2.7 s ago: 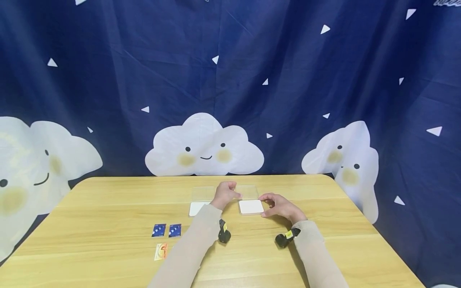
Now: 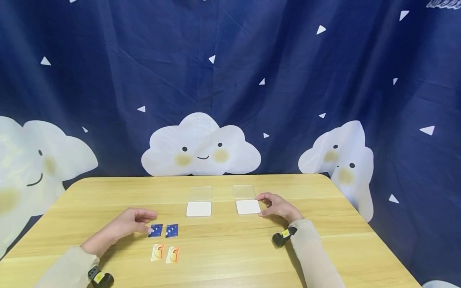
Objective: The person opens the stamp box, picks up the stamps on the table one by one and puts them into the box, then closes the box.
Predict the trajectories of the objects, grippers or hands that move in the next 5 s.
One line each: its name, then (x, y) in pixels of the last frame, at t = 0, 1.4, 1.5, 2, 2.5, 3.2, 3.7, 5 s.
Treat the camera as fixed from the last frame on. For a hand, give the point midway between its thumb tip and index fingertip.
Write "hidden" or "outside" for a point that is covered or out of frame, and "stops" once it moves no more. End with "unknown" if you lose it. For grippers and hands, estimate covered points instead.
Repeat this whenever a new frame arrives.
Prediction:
blue stamp: (156, 230) (156, 230) (156, 230) (156, 230) (156, 230) (157, 230) (163, 227) (203, 200)
left hand: (151, 224) (151, 231) (150, 231) (151, 230) (152, 228) (152, 228) (156, 223) (197, 197)

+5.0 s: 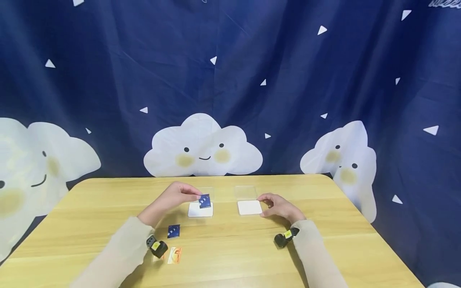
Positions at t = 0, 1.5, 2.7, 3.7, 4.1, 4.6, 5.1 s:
blue stamp: (205, 201) (251, 198) (256, 205) stops
left hand: (198, 197) (245, 194) (250, 203) (250, 203) (248, 200) (241, 191) (228, 185)

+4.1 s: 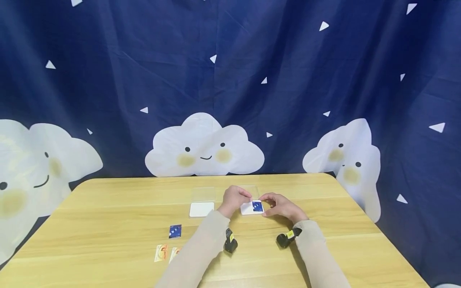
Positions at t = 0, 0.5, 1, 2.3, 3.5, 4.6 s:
left hand: (250, 200) (242, 191) (229, 184) (182, 198) (170, 225) (169, 231)

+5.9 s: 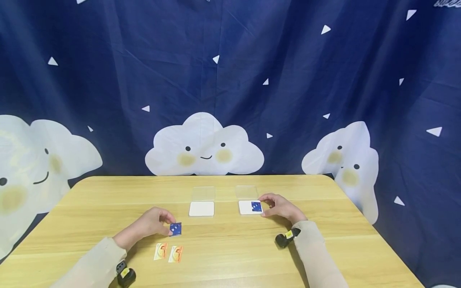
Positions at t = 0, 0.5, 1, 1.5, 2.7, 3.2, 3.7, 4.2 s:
blue stamp: (176, 229) (175, 229) (176, 228) (176, 230) (207, 207) (226, 200) (240, 198) (248, 200)
left hand: (170, 232) (170, 229) (171, 227) (171, 225) (202, 202) (222, 195) (236, 194) (244, 197)

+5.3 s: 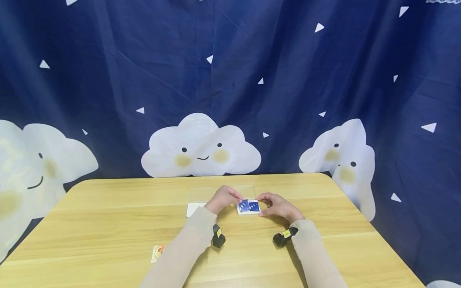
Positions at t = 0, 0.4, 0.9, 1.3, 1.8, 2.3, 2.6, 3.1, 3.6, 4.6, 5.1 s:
left hand: (240, 202) (240, 203) (239, 202) (237, 201) (238, 203) (237, 203) (236, 200) (218, 193) (195, 198) (166, 233) (158, 249)
right hand: (257, 208) (257, 208) (257, 208) (257, 209) (257, 209) (257, 209) (257, 209) (258, 207) (253, 200) (207, 207) (207, 210)

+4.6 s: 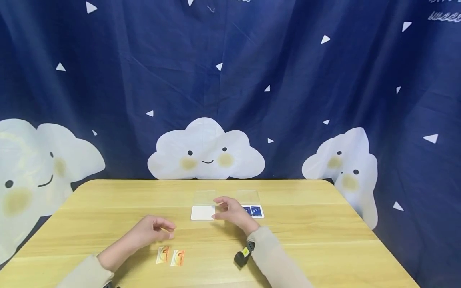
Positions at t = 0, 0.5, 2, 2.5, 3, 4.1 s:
left hand: (172, 233) (164, 249) (158, 256) (157, 256) (158, 254) (162, 244)

